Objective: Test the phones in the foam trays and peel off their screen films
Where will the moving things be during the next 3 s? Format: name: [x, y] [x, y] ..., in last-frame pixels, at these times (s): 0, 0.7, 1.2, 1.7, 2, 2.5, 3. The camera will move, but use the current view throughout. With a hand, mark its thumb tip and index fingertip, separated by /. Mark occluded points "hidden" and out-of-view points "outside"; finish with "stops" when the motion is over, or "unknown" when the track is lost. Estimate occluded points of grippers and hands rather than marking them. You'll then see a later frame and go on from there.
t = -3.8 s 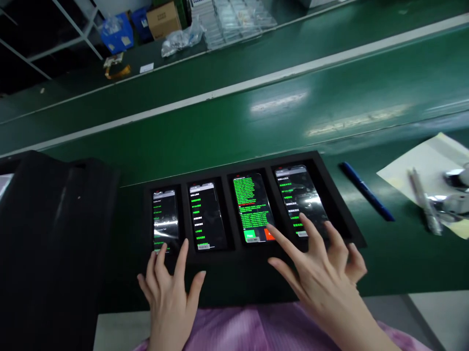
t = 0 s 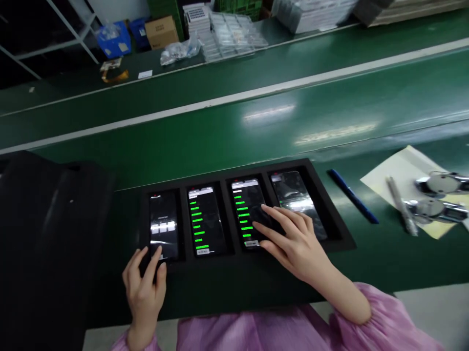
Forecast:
left hand: [162, 262]/[164, 250] [168, 261]/[155, 244] [206, 252]/[196, 230] [213, 265]/[202, 241] [215, 262]/[205, 239] [218, 262]/[206, 237] [219, 262]/[206, 237]
right hand: [268, 236]/[260, 224] [267, 241]/[261, 230] [267, 239]/[261, 230] [266, 237]/[261, 229] [267, 237]/[262, 230] [261, 237]/[253, 227] [289, 236]/[282, 229]

